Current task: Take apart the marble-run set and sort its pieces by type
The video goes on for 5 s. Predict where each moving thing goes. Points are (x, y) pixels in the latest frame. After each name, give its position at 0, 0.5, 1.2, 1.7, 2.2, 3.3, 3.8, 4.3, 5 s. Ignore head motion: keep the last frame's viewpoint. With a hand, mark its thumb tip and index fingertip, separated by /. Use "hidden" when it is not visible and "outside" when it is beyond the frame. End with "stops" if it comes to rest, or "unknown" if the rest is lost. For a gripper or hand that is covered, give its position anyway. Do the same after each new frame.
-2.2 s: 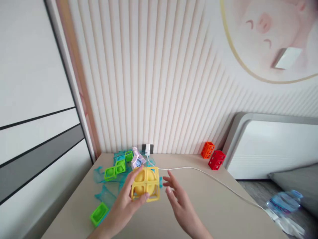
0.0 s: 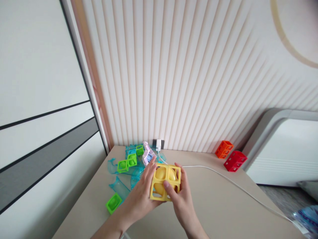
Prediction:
yellow cube block assembly: (165, 183) (165, 187) (166, 194) (163, 179) (167, 184) (211, 152) stops
green cube block: (114, 203) (114, 203) (114, 203) (114, 203) (114, 203) (114, 203) (114, 203) (114, 203) (116, 210)
blue cube block: hidden hidden hidden hidden hidden hidden (123, 213) (123, 213) (127, 218)
left hand: (164, 195)/(155, 165) (161, 193)/(153, 169) (150, 191)/(155, 179) (154, 185)/(165, 180) (159, 184)/(171, 181) (138, 186)/(145, 175) unknown
right hand: (166, 180)/(174, 165) (167, 183)/(174, 167) (170, 199)/(177, 185) (166, 190)/(170, 174) (169, 194)/(173, 173) (206, 153)/(222, 149) (206, 151)/(222, 151) unknown

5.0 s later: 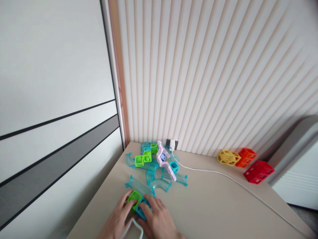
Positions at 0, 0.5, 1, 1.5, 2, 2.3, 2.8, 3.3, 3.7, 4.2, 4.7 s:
green cube block: (134, 199) (137, 202) (132, 176) (128, 155) (129, 157) (130, 158) (133, 156) (166, 153) (165, 155) (166, 156) (172, 159)
green cube block: (140, 161) (140, 161) (140, 161) (138, 162) (141, 158) (143, 156) (161, 157) (177, 156) (176, 158) (178, 160) (184, 165)
blue cube block: (143, 208) (151, 209) (156, 203) stops
left hand: (127, 209)/(137, 200) (137, 216)/(140, 209) unknown
right hand: (142, 221)/(137, 205) (156, 211)/(148, 202) (157, 210)/(154, 196) (138, 166)/(137, 154) (144, 158)/(142, 152) (149, 155)/(144, 153) (164, 153)/(157, 157) (180, 151)/(173, 154) (182, 155)/(175, 148) (178, 159)/(175, 149) (176, 165)/(174, 153)

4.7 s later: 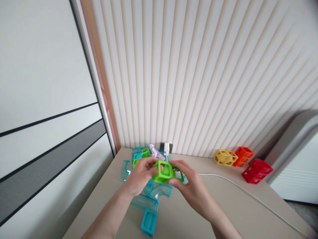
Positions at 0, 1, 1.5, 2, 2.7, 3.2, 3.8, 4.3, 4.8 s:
green cube block: (162, 172) (169, 164) (169, 163) (167, 167) (173, 159) (169, 162) (172, 160) stops
green cube block: (178, 176) (175, 184) (172, 181) (172, 187) (177, 176) (174, 178) (177, 177) stops
left hand: (164, 166)/(166, 162) (171, 174)/(165, 166) (163, 170)/(168, 173) (162, 172)/(163, 179) (143, 155)/(145, 149) (141, 164)/(139, 159) (143, 162)/(139, 157) (141, 161)/(139, 162) (139, 160)/(139, 163)
right hand: (168, 179)/(166, 162) (180, 163)/(168, 164) (175, 164)/(167, 161) (173, 169)/(163, 168) (179, 160)/(170, 157) (175, 163)/(168, 156) (178, 162)/(170, 156) stops

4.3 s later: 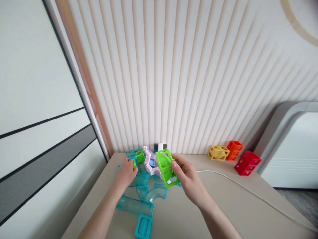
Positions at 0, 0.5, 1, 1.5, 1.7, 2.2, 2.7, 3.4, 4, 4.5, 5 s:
green cube block: (164, 159) (163, 161) (161, 162) (160, 163) (160, 164) (159, 166) (163, 160) (164, 162) (161, 160) (161, 160) (167, 155)
green cube block: (170, 177) (169, 178) (167, 180) (166, 181) (166, 182) (165, 183) (169, 175) (174, 176) (174, 168) (175, 161) (183, 159)
green cube block: (134, 164) (134, 163) (133, 164) (133, 162) (133, 161) (130, 160) (145, 161) (154, 173) (153, 175) (160, 178) (166, 173)
blue cube block: (132, 158) (132, 158) (135, 165) (134, 164) (134, 162) (124, 167) stops
left hand: (135, 165)/(133, 166) (133, 164)/(133, 167) (129, 161)/(131, 166) (128, 161)/(133, 161) (128, 160)/(132, 161) (125, 159)/(130, 159) (144, 155)/(147, 151) (159, 168)/(158, 155) (155, 163)/(158, 158) (160, 167)/(160, 162) (141, 156)/(142, 152)
right hand: (171, 161)/(164, 156) (169, 162)/(163, 157) (167, 164)/(161, 157) (166, 165)/(159, 158) (165, 165)/(159, 159) (164, 166)/(158, 160) (169, 160)/(162, 156) (171, 160)/(165, 154) (169, 163)/(166, 153) (168, 163)/(174, 146) (172, 161)/(182, 143)

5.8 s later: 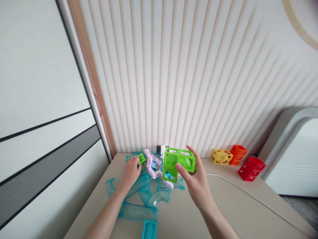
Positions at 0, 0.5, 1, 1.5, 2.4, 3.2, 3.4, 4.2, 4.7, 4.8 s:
green cube block: (171, 157) (170, 158) (174, 155) (164, 158) (151, 150) (151, 149) (149, 149) (154, 151) (152, 150) (156, 152)
green cube block: (186, 161) (185, 161) (187, 158) (177, 159) (162, 146) (163, 144) (161, 144) (166, 148) (166, 147) (170, 149)
green cube block: (170, 173) (169, 174) (172, 168) (165, 173) (155, 163) (156, 163) (155, 163) (157, 165) (155, 167) (156, 170)
green cube block: (141, 159) (139, 157) (151, 167) (168, 187) (165, 173) (175, 162) (174, 162) (174, 169) (175, 172) (175, 173)
left hand: (138, 164)/(139, 165) (135, 158)/(137, 154) (150, 160)/(154, 154) (166, 174)/(171, 167) (160, 165)/(161, 155) (161, 166)/(160, 155) (160, 165)/(158, 154) (162, 167)/(160, 156) (160, 172)/(158, 158) (161, 174)/(160, 160)
right hand: (177, 162)/(185, 147) (176, 162)/(184, 147) (179, 157)/(188, 145) (176, 161)/(179, 147) (167, 177)/(164, 160) (170, 167)/(178, 151) (170, 168)/(175, 157) (178, 178)/(175, 170) (177, 183)/(179, 181) (179, 182)/(180, 180)

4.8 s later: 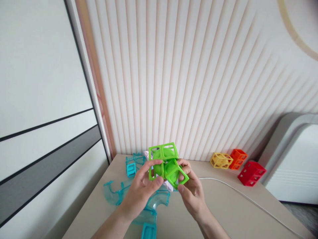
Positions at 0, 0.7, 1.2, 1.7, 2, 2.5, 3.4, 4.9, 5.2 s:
green cube block: (156, 153) (157, 153) (159, 154) (159, 152) (159, 152) (160, 153) (162, 158) (161, 161) (162, 164)
green cube block: (170, 151) (170, 149) (173, 156) (174, 158) (173, 161) (174, 160) (177, 164) (174, 162) (175, 165)
green cube block: (157, 171) (154, 172) (153, 174) (155, 174) (155, 174) (156, 175) (158, 175) (159, 177) (161, 181)
green cube block: (175, 175) (170, 173) (170, 178) (170, 179) (171, 182) (172, 181) (173, 181) (173, 179) (175, 182)
left hand: (161, 176)/(160, 162) (158, 175)/(157, 164) (158, 180)/(157, 167) (161, 179)/(159, 170) (162, 180)/(158, 163) (165, 180)/(155, 164) (167, 181)/(158, 154) (168, 179)/(151, 150) (170, 188)/(157, 153)
right hand: (179, 184)/(180, 182) (175, 185)/(175, 179) (176, 188)/(172, 187) (174, 190)/(171, 191) (173, 191)/(176, 184) (190, 192)/(181, 164) (183, 172)/(181, 165) (177, 167)/(180, 152) (179, 166)/(178, 155)

